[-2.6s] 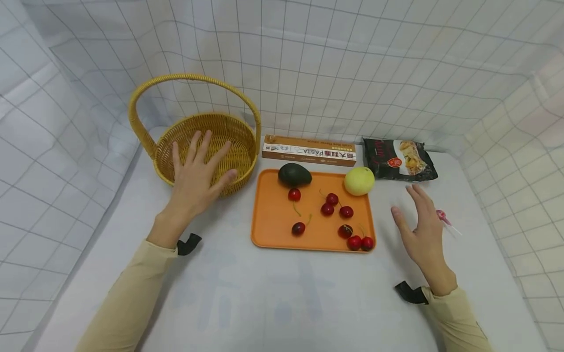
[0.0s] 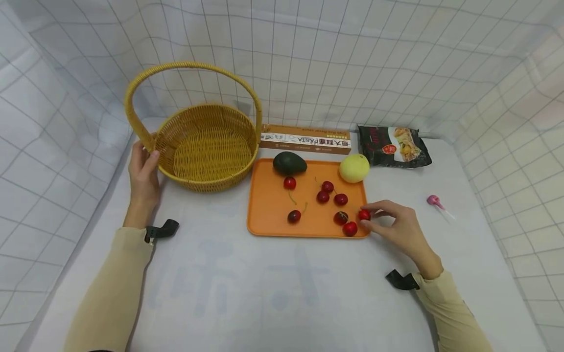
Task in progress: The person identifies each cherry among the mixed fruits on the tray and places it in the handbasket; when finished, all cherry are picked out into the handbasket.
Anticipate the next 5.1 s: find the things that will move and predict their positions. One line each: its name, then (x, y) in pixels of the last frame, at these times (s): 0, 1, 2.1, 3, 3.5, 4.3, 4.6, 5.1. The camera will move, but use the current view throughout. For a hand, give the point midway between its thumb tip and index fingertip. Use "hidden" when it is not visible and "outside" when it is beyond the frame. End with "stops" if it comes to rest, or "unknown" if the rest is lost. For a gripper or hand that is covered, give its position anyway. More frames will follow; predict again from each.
dark red cherry: (364, 215) (322, 182) (195, 149) stops
red cherry: (289, 183) (289, 183) (289, 183) (289, 183) (280, 186) (261, 194) (261, 194) (255, 200)
right hand: (354, 216) (310, 184) (234, 157) (293, 177) (274, 190) (256, 210) (255, 216) (259, 216)

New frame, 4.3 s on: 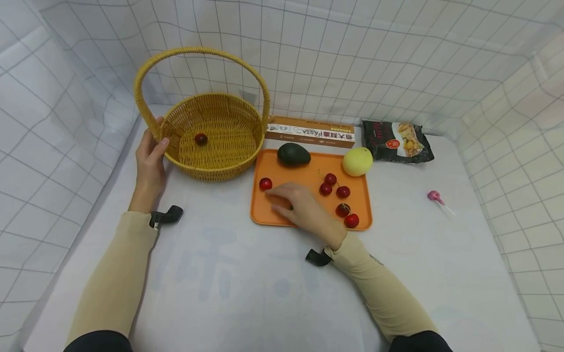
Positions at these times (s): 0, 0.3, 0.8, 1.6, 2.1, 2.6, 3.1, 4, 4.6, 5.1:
red cherry: (265, 184) (265, 184) (259, 190) (260, 204) (257, 212) (262, 215) (255, 171) (219, 136) stops
right hand: (261, 200) (259, 207) (263, 207) (264, 204) (254, 210) (250, 218) (244, 174) (269, 176) (278, 201) (281, 206)

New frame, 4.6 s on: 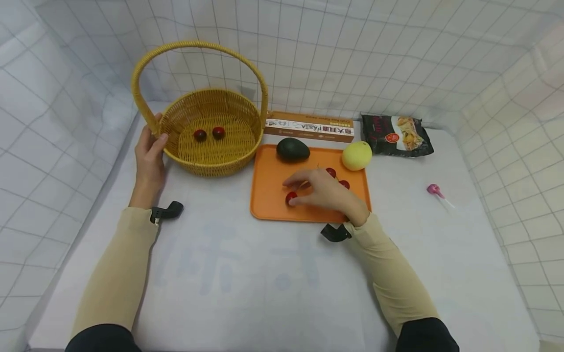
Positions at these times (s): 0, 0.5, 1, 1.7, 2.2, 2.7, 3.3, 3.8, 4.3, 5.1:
red cherry: (291, 198) (295, 203) (288, 200) (248, 151) (239, 151) (213, 145) stops
red cherry: (330, 172) (330, 172) (330, 172) (330, 172) (330, 172) (330, 172) (330, 172) (329, 175) (312, 184) (303, 187)
red cherry: (325, 183) (325, 183) (325, 183) (325, 183) (325, 183) (325, 183) (325, 183) (324, 183) (322, 189) (313, 197)
right hand: (277, 196) (281, 201) (272, 202) (233, 153) (226, 146) (256, 165) (301, 173) (313, 175) (297, 186) (288, 189)

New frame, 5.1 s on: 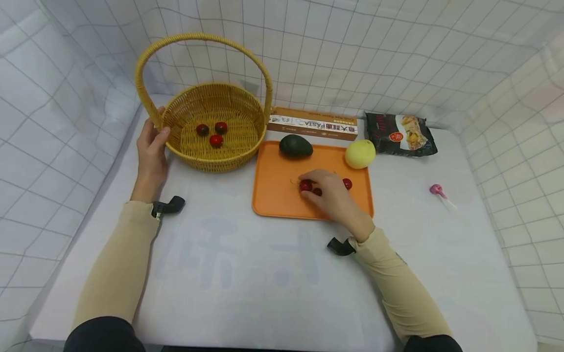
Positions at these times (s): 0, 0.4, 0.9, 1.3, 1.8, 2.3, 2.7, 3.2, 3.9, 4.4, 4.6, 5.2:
red cherry: (306, 185) (291, 166) (254, 145) (240, 145) (231, 119) stops
red cherry: (316, 192) (316, 192) (316, 192) (316, 192) (316, 192) (316, 192) (316, 192) (317, 194) (304, 191) (285, 164) (271, 150) (241, 144)
right hand: (290, 187) (277, 168) (240, 146) (227, 143) (257, 155) (293, 175) (302, 181) (304, 189) (291, 191) (274, 166) (260, 150) (235, 141)

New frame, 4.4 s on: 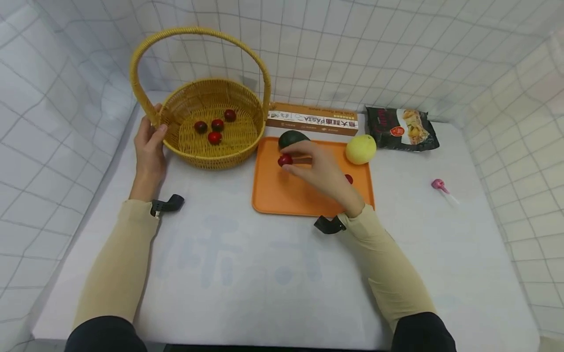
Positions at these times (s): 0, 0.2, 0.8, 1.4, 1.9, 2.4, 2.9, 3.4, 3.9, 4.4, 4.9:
red cherry: (285, 160) (270, 147) (240, 141) (221, 146) stops
red cherry: (349, 179) (349, 179) (349, 179) (349, 179) (349, 179) (349, 179) (345, 180) (339, 173) (317, 153) (283, 140) (248, 142)
right hand: (273, 163) (259, 147) (234, 138) (275, 162) (315, 175) (337, 174) (334, 181) (328, 174) (306, 154) (270, 141) (235, 142)

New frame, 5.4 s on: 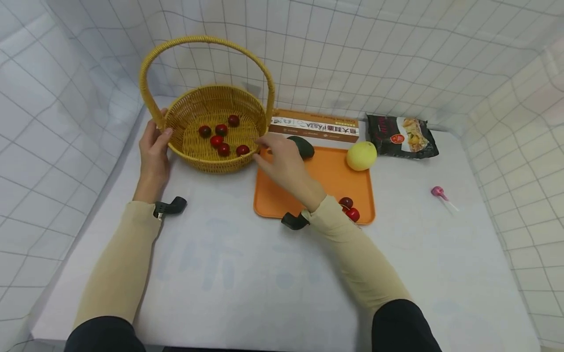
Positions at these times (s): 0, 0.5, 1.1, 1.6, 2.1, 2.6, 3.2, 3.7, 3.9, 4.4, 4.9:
dark red cherry: (345, 203) (345, 203) (345, 203) (345, 203) (345, 202) (344, 193) (342, 189) (338, 190) (334, 189) (315, 175) (272, 146)
right hand: (246, 149) (272, 164) (307, 174) (336, 183) (336, 195) (331, 193) (330, 188) (325, 189) (322, 189) (302, 177) (260, 147)

